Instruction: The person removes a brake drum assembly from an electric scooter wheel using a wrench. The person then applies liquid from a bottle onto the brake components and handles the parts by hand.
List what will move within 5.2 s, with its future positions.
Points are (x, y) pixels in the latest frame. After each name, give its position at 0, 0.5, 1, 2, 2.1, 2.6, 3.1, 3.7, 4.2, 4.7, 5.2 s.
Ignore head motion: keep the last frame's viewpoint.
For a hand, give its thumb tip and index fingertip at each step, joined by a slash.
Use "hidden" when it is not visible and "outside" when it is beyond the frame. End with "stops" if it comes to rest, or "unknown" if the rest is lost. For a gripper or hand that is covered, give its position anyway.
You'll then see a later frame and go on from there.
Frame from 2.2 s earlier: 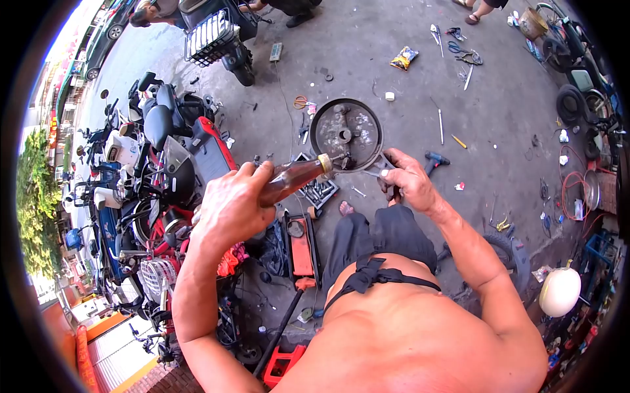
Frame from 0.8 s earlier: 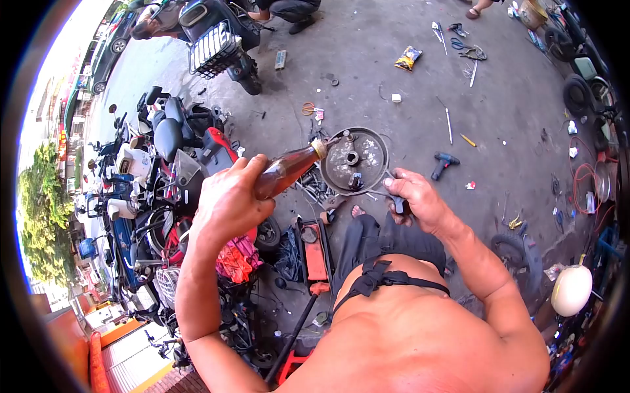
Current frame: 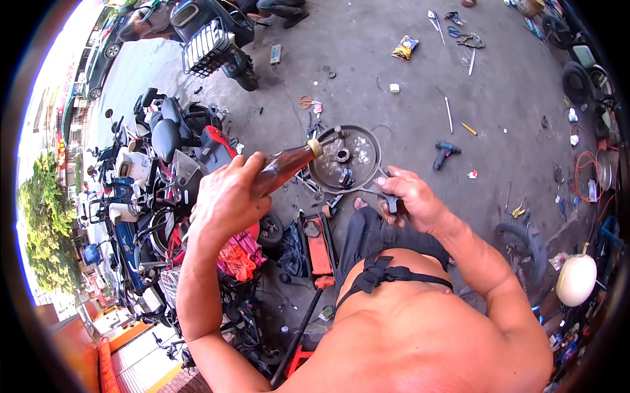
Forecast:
plastic oil bottle with nozzle: (282, 168) (286, 189) (284, 190) (297, 182) (304, 179) (403, 141) (552, 85) hidden hidden hidden hidden
round metal brake drum plate with arm: (345, 158) (353, 137) (352, 138) (375, 160) (394, 164) (527, 188) (587, 207) (588, 212) (600, 233) (607, 240) (597, 244)
left hand: (260, 198)/(260, 162) (260, 218)/(263, 175) (251, 220)/(260, 174) (272, 207)/(274, 175) (289, 206)/(288, 173) (415, 152)/(397, 121) (556, 94)/(551, 74) unknown
right hand: (383, 177)/(385, 188) (394, 170)/(391, 174) (389, 172)/(373, 165) (388, 188)/(385, 196) (405, 187)/(400, 197) (529, 197)/(523, 198) (584, 215)/(580, 212) (587, 213)/(585, 211) (600, 234)/(598, 232) (607, 240)/(606, 238) (595, 247)/(597, 245)

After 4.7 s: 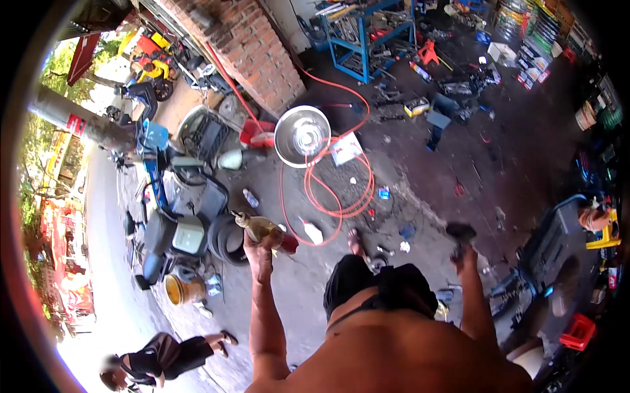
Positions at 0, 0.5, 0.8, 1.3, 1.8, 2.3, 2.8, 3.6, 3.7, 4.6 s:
plastic oil bottle with nozzle: (266, 232) (243, 94) (204, 24) outside hidden hidden hidden hidden hidden hidden
round metal brake drum plate with arm: (460, 232) (465, 236) (460, 146) (415, 118) (405, 86) (438, 106) (446, 158) (398, 275) (398, 293) (366, 369)
left hand: (274, 231)/(263, 223) (248, 92)/(239, 87) (205, 19)/(200, 21) outside outside (411, 93)/(411, 97) (423, 136)/(422, 132) (401, 233)/(403, 231) (408, 252)/(408, 249) (394, 345)/(397, 343)
right hand: (463, 242)/(461, 244) (469, 232)/(467, 234) (463, 148)/(461, 151) (416, 125)/(413, 130) (393, 100)/(391, 100) (419, 122)/(417, 122) (415, 156)/(414, 155) (385, 246)/(387, 245) (376, 279)/(377, 274) (336, 362)/(339, 356)

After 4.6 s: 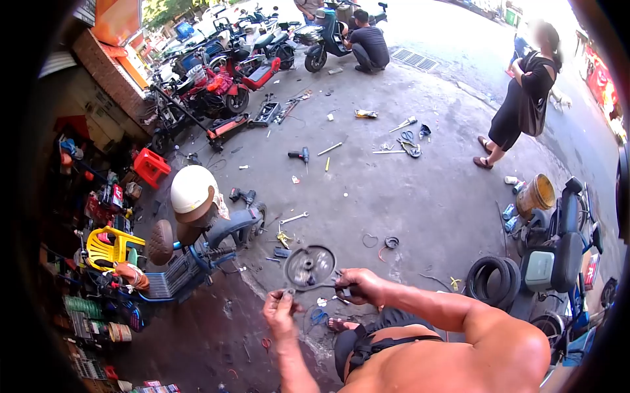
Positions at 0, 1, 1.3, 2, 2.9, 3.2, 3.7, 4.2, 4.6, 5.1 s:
round metal brake drum plate with arm: (310, 267) (318, 279) (316, 269) (317, 277) (273, 316) (280, 341) (275, 318) (263, 310) stops
left hand: (288, 295)/(287, 294) (300, 310)/(294, 304) (303, 305)/(296, 304) (305, 313)/(300, 309) (264, 344)/(262, 339) (271, 350)/(273, 352) (271, 321)/(271, 323) (301, 367)/(305, 369) (327, 374)/(328, 378) (273, 384)/(281, 380)
right hand: (338, 279)/(338, 282) (337, 294)/(337, 293) (329, 287)/(332, 287) (339, 290)/(339, 290) (264, 313)/(273, 312) (292, 285)/(299, 285) (329, 266)/(336, 266) (345, 257)/(353, 256) (333, 252)/(337, 250) (260, 253)/(265, 252)

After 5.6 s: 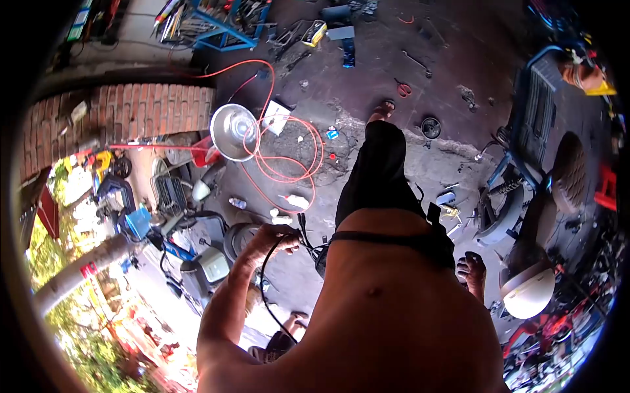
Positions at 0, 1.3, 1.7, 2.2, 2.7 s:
left hand: (299, 240)/(300, 237) (315, 270)/(319, 263) (300, 257)/(301, 250) (280, 235)/(280, 229) (326, 79)/(325, 72)
right hand: (466, 255)/(466, 254) (479, 208)/(477, 204) (475, 208)/(473, 205) (469, 215)/(468, 214) (485, 156)/(482, 157)

